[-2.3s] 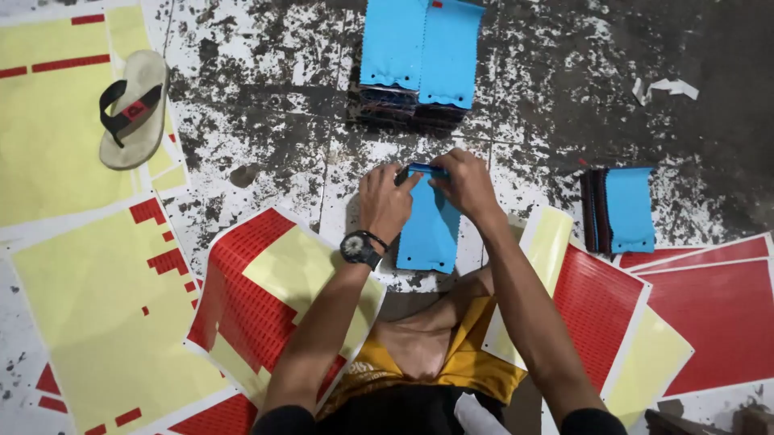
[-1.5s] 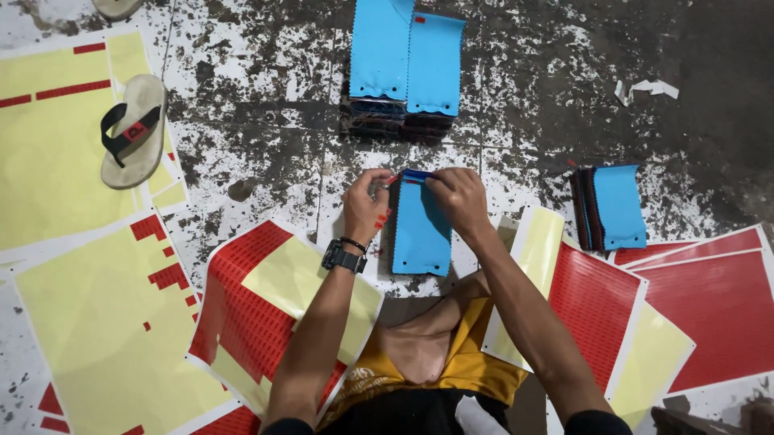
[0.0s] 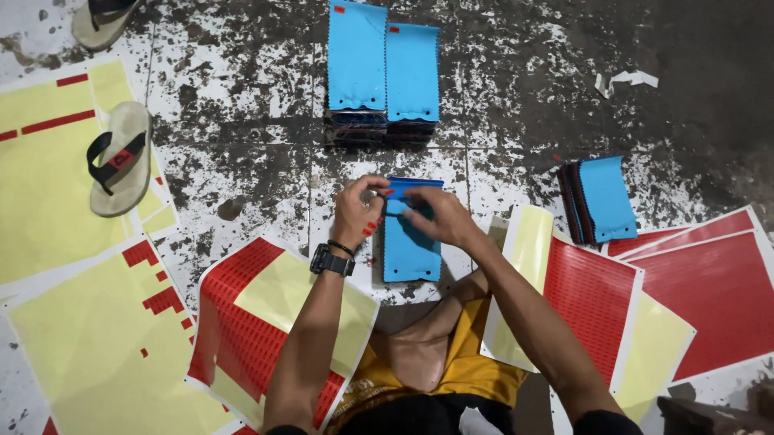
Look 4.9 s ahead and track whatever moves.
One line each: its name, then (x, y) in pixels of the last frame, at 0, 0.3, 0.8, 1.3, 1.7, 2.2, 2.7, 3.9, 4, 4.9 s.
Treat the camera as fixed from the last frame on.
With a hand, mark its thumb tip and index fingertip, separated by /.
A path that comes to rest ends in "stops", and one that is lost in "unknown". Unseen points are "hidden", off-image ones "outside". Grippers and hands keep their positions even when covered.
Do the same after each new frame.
small red sticker: hidden hidden hidden hidden (375, 193) (394, 199) hidden hidden hidden hidden
left hand: (376, 200)/(390, 189) (381, 201)/(396, 188) (372, 204)/(391, 192) (368, 208)/(386, 184) (360, 201)/(367, 179) (373, 204)/(387, 182) (374, 201)/(390, 193) (382, 203)/(391, 183) (373, 202)/(387, 183) (368, 196)/(380, 185)
right hand: (408, 215)/(404, 196) (404, 203)/(403, 199) (404, 195)/(402, 194) (412, 190)/(410, 186) (410, 213)/(413, 207) (404, 204)/(402, 203) (401, 197)/(400, 194) (403, 209)/(403, 205) (404, 202)/(403, 200) (412, 184)/(412, 190)

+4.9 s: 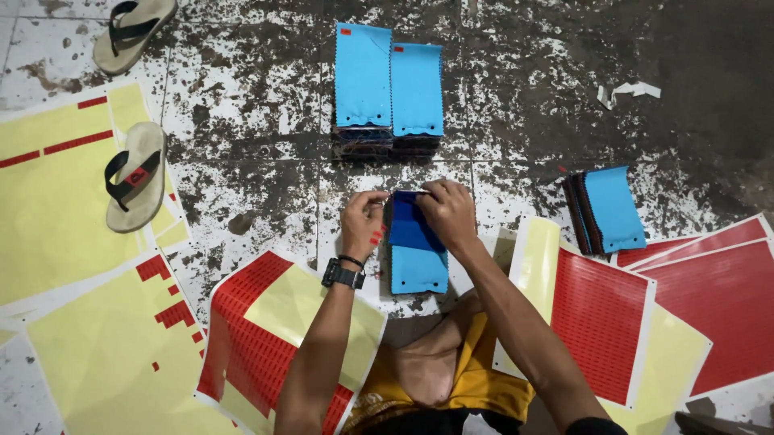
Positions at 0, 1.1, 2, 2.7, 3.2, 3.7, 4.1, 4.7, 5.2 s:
small red sticker: hidden hidden hidden (395, 232) (404, 204) hidden hidden hidden hidden
small red sticker: hidden hidden hidden (391, 239) (384, 238) (377, 238) (371, 237) (397, 236) (401, 231)
left hand: (375, 208)/(387, 197) (377, 204)/(381, 197) (380, 208)/(390, 197) (392, 192)/(394, 194) (379, 208)/(386, 202) (386, 214)/(398, 206) (372, 202)/(381, 191) (393, 189)/(400, 189) (383, 187)/(386, 180)
right hand: (418, 196)/(419, 201) (418, 213)/(414, 213) (417, 196)/(416, 198) (401, 234)/(400, 233) (414, 208)/(410, 209) (420, 208)/(418, 191) (422, 220)/(425, 220) (406, 239)/(401, 237) (413, 237)/(410, 237)

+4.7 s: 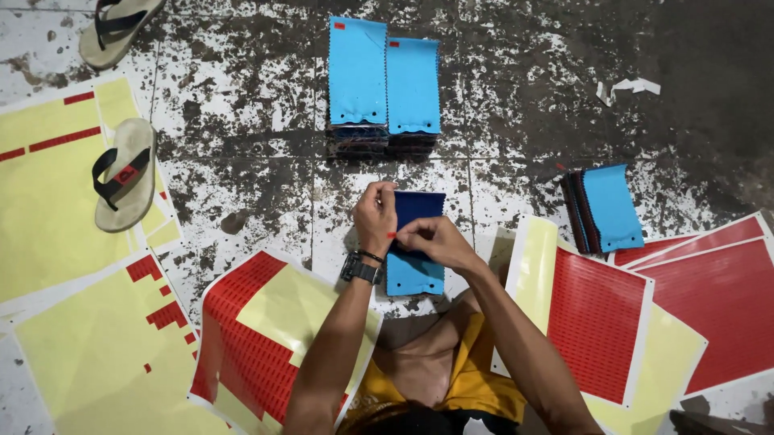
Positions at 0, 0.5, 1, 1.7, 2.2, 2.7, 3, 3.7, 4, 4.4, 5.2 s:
left hand: (388, 186)/(395, 186) (378, 184)/(381, 177) (386, 210)/(397, 202) (377, 199)/(386, 193) (401, 203)/(407, 190) (395, 209)/(398, 206) (393, 209)/(399, 206) (540, 320)/(547, 316) (526, 338)/(535, 332) (545, 348)/(547, 333) (540, 336)/(536, 331)
right hand: (401, 237)/(396, 235) (408, 235)/(405, 235) (408, 205)/(406, 204) (422, 196)/(426, 203) (422, 254)/(418, 246) (417, 252)/(413, 247) (419, 294)/(412, 287) (561, 351)/(561, 345) (526, 343)/(535, 342) (540, 348)/(549, 345) (532, 352)/(539, 334)

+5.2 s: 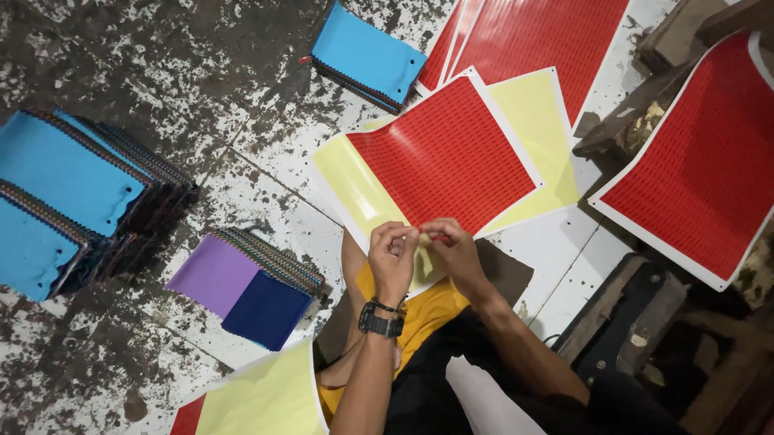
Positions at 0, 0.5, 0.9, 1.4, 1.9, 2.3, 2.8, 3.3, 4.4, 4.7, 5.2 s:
left hand: (415, 233)/(411, 230) (407, 240)/(399, 215) (409, 236)/(394, 213) (414, 238)/(388, 209) (407, 245)/(383, 213) (399, 223)/(375, 197) (402, 225)/(382, 202) (404, 229)/(384, 200) (374, 210)/(352, 189) (358, 223)/(353, 195) (361, 216)/(348, 196)
right hand: (427, 245)/(419, 226) (415, 236)/(420, 231) (413, 234)/(421, 222) (419, 240)/(418, 225) (409, 230)/(417, 219) (409, 231)/(418, 220) (406, 229)/(418, 217) (415, 230)/(420, 208) (410, 217)/(421, 207) (402, 222)/(412, 213) (386, 258)/(391, 250)

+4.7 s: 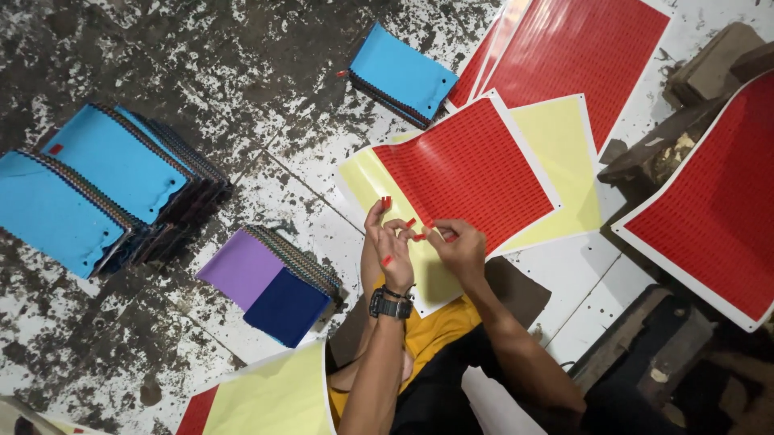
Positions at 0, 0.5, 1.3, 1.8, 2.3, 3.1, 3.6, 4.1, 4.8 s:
fabric swatch book with light blue cover: (267, 285) (267, 285) (267, 285) (267, 285) (267, 285) (267, 285) (289, 279) (283, 278) (290, 275)
left hand: (383, 229)/(379, 203) (385, 223)/(374, 203) (379, 228)/(370, 209) (369, 220)/(352, 209) (219, 335)/(267, 312) (227, 301)/(226, 290) (235, 284)/(229, 269) (222, 296)/(196, 279) (221, 298)/(208, 276)
right hand: (424, 233)/(434, 224) (407, 266)/(412, 258) (424, 225)/(431, 218) (398, 264)/(408, 262) (286, 313)/(277, 308) (230, 265)/(230, 264) (256, 251)/(242, 236) (231, 262)/(245, 261) (245, 256)/(246, 253)

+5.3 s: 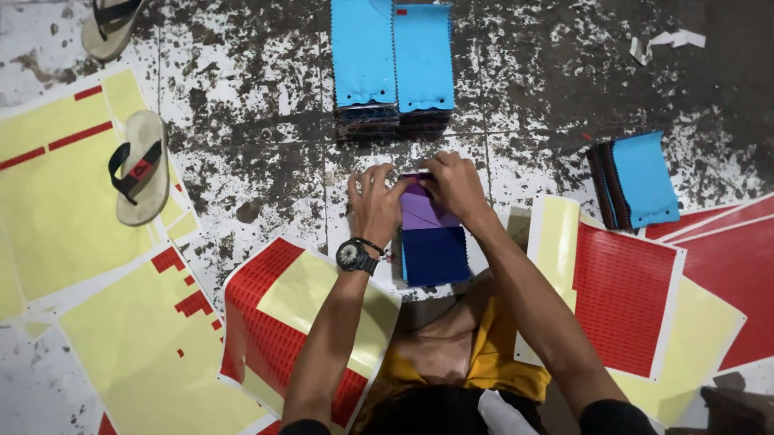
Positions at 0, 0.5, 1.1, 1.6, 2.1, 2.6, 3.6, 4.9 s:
small red sticker: hidden hidden hidden hidden (389, 192) (405, 195) (410, 179) hidden
left hand: (394, 190)/(409, 182) (379, 194)/(380, 161) (385, 189)/(391, 169) (393, 190)/(406, 185) (379, 186)/(384, 164) (396, 183)/(404, 164) (388, 189)/(403, 186) (415, 172)/(410, 170)
right hand: (423, 183)/(421, 168) (422, 193)/(428, 198) (420, 187)/(417, 188) (420, 184)/(420, 167) (421, 214)/(425, 206) (418, 197)/(416, 198) (414, 183)/(412, 182) (416, 199)/(412, 202)

